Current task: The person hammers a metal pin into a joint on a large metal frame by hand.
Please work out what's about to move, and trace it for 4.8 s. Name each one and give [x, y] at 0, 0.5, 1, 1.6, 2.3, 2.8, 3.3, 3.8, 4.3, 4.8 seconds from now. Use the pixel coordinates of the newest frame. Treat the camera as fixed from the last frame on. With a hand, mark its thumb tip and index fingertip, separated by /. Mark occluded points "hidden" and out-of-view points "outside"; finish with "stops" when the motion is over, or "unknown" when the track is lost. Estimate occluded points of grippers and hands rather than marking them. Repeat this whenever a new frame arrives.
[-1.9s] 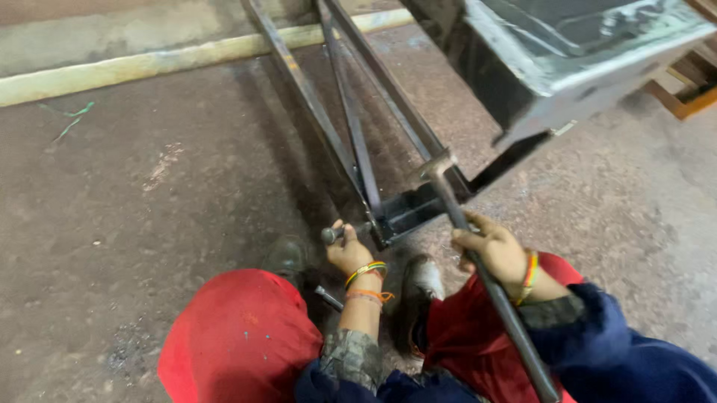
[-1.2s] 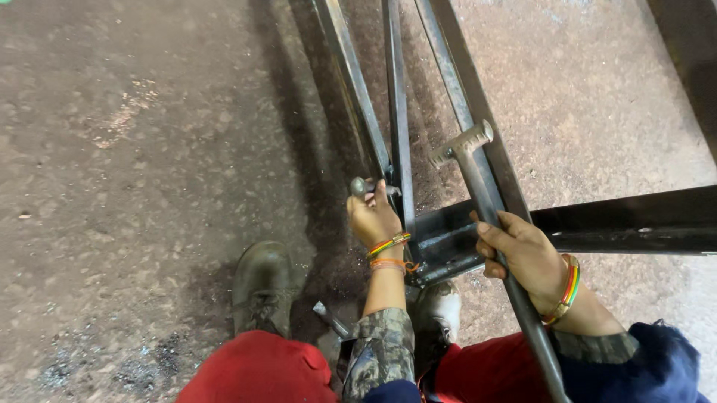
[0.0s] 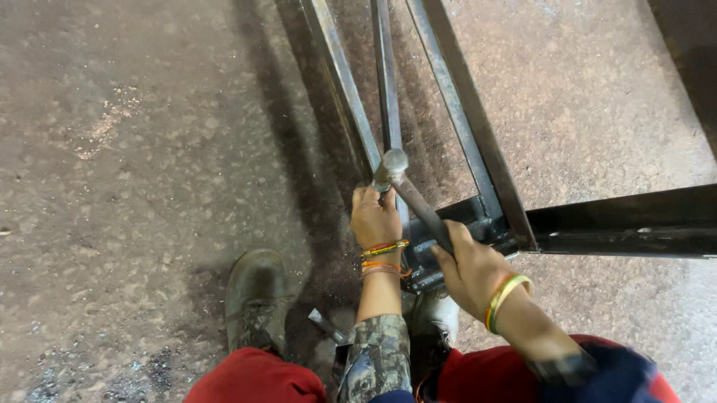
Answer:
metal hammer with long steel handle: [437, 229] [453, 217] [467, 208] [446, 227] [449, 226] [478, 209] [448, 225] [456, 220] [469, 211] [474, 212]
round-headed metal pin: [382, 193] [384, 185] [380, 185] [377, 185] [390, 192] [375, 179] [377, 183] [382, 184] [374, 175] [379, 179]
right hand: [439, 242]/[450, 220] [450, 236]/[458, 216] [460, 227]/[471, 214] [445, 244]/[456, 229] [446, 241]/[461, 230] [469, 229]/[480, 219] [449, 242]/[462, 234] [452, 237]/[462, 231] [461, 228]/[469, 223] [465, 231]/[475, 222]

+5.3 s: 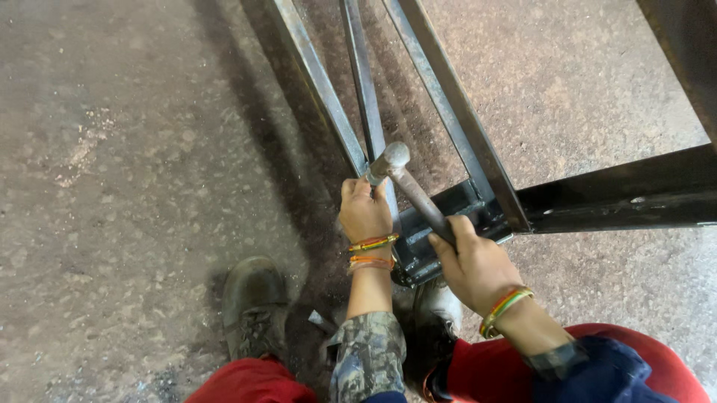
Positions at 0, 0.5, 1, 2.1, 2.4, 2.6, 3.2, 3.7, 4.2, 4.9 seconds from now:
metal hammer with long steel handle: [436, 219] [453, 207] [463, 206] [469, 207] [474, 206] [470, 205] [455, 214] [474, 200] [429, 216] [476, 203]
round-headed metal pin: [372, 182] [362, 176] [362, 165] [355, 166] [364, 167] [372, 169] [381, 176] [356, 164] [360, 168] [364, 147]
left hand: [381, 178]/[373, 173] [374, 175]/[364, 173] [377, 167]/[367, 165] [371, 165]/[359, 163] [376, 169]/[365, 168] [382, 173]/[370, 168] [384, 180]/[377, 169] [372, 168]/[361, 167] [374, 171]/[363, 169] [381, 157]/[364, 155]
right hand: [436, 237]/[451, 228] [450, 225]/[464, 220] [456, 223]/[467, 222] [460, 226]/[470, 234] [465, 224]/[469, 231] [462, 225]/[467, 224] [442, 236]/[459, 233] [465, 220]/[465, 228] [428, 231]/[443, 224] [469, 221]/[483, 224]

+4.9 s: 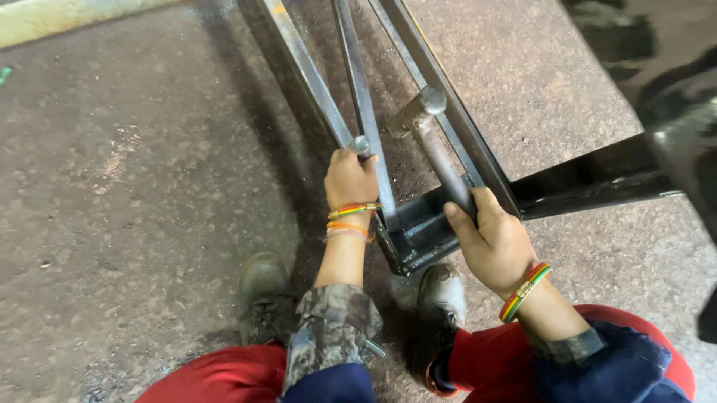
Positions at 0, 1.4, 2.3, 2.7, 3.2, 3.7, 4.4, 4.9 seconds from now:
metal hammer with long steel handle: [457, 191] [419, 185] [449, 189] [463, 184] [490, 202] [491, 222] [428, 247] [428, 235]
round-headed metal pin: [360, 149] [376, 165] [351, 137] [341, 133] [360, 181] [366, 214] hidden hidden
left hand: [375, 157]/[360, 156] [382, 176]/[369, 173] [363, 154]/[349, 155] [358, 148]/[343, 150] [372, 178]/[361, 177] [381, 209]/[375, 206] [393, 210]/[384, 208] [401, 213]/[390, 214]
right hand: [450, 208]/[466, 211] [413, 194]/[427, 193] [440, 202]/[450, 201] [456, 199]/[464, 197] [483, 220]/[487, 225] [490, 239]/[495, 234] [440, 272]/[451, 247] [437, 257]/[450, 241]

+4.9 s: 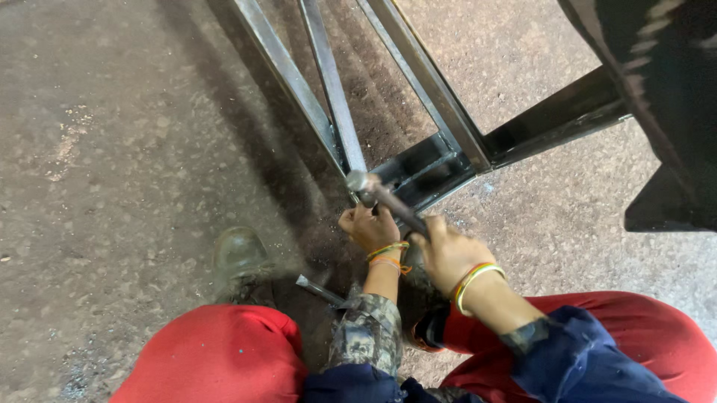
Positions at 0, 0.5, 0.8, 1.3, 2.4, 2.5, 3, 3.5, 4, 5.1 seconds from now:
metal hammer with long steel handle: [408, 216] [403, 235] [394, 236] [415, 219] [463, 194] [471, 190] [465, 177] [467, 160] [457, 160] [470, 172]
round-headed metal pin: hidden [377, 196] [373, 194] hidden [380, 184] [383, 184] [399, 168] [413, 156] [430, 163] [422, 161]
left hand: [384, 195]/[373, 196] [372, 189]/[355, 187] [389, 191]/[346, 187] [397, 194]/[385, 198] [386, 193]/[386, 187] [389, 192]/[389, 188] [401, 184]/[398, 177] [418, 169]/[412, 167] [432, 179]/[424, 173] [430, 172]/[423, 164]
right hand: [416, 238]/[431, 221] [413, 259]/[423, 234] [409, 260]/[419, 233] [429, 245]/[441, 230] [463, 216]/[469, 207] [472, 213]/[474, 208] [470, 198]/[468, 202] [466, 163]/[461, 172] [458, 168]/[454, 175] [472, 190]/[473, 191]

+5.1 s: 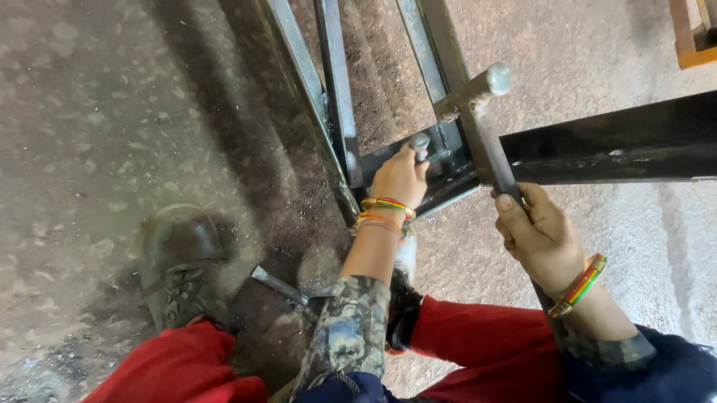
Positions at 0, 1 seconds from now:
round-headed metal pin: [419, 148] [391, 159]
left hand: [426, 161]/[418, 151] [392, 177]/[381, 169]

